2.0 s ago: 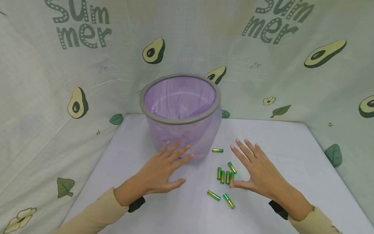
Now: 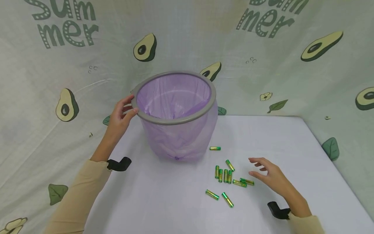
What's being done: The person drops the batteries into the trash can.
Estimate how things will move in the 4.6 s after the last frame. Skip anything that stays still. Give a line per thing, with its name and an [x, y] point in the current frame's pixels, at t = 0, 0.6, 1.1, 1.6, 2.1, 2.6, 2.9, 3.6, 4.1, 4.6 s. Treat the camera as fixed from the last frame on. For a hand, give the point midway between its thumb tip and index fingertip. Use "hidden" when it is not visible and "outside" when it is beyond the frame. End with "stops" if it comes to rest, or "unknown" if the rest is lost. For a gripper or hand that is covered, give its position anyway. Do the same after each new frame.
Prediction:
green and gold battery: [247, 181] [247, 181] [248, 180] [248, 179] [248, 171] [247, 166] [248, 161] [247, 136] [234, 114] [217, 100]
right hand: [252, 167] [252, 185] [254, 185] [255, 181] [254, 173] [253, 166] [255, 161] [256, 136] [243, 112] [224, 97]

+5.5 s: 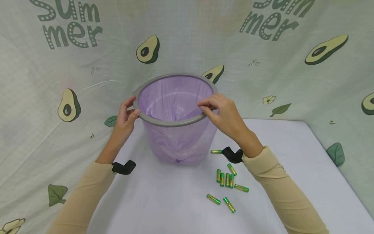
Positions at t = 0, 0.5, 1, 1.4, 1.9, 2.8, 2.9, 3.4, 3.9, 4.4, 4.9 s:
green and gold battery: [241, 188] [241, 188] [241, 188] [241, 188] [241, 188] [241, 188] [241, 188] [242, 188] [242, 188] [243, 186] [246, 170]
right hand: [201, 107] [210, 107] [232, 121] [247, 143] [248, 165] [248, 190] [248, 191] [248, 194] [248, 193] [249, 191] [253, 174]

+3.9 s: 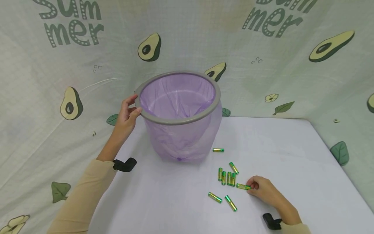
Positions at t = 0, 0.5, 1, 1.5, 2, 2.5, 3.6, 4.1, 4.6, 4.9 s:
green and gold battery: [244, 187] [245, 185] [247, 168] [247, 146] [243, 126] [225, 108] hidden hidden hidden hidden
right hand: [250, 192] [251, 190] [255, 173] [257, 150] [252, 130] [232, 112] [207, 110] [212, 112] [227, 129] [233, 143]

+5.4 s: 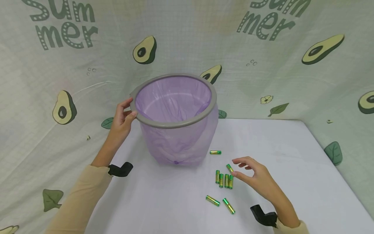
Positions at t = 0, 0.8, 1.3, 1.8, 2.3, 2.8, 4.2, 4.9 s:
green and gold battery: [228, 206] [228, 206] [228, 206] [229, 205] [231, 204] [233, 198] [231, 143] [215, 115]
right hand: [234, 170] [232, 197] [230, 208] [234, 212] [236, 210] [237, 201] [237, 146] [222, 115]

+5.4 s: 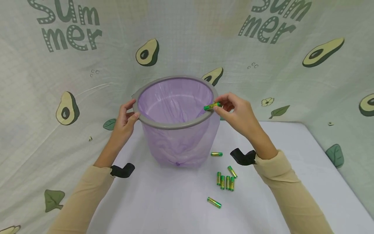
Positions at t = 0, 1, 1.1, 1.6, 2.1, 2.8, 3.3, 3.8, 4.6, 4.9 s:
green and gold battery: [232, 172] [232, 172] [232, 172] [232, 172] [232, 172] [232, 172] [231, 171] [232, 169] [237, 155] [239, 145]
right hand: [217, 105] [223, 108] [224, 112] [234, 133] [240, 156] [236, 172] [236, 176] [237, 175] [242, 158] [242, 146]

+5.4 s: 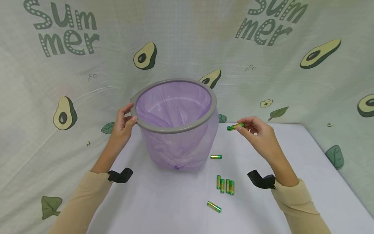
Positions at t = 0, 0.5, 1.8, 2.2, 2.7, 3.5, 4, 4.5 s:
green and gold battery: [236, 127] [226, 107] hidden hidden hidden hidden hidden hidden
right hand: [241, 126] [231, 105] [226, 108] [234, 136] [237, 158] [222, 196] [218, 209] [220, 212]

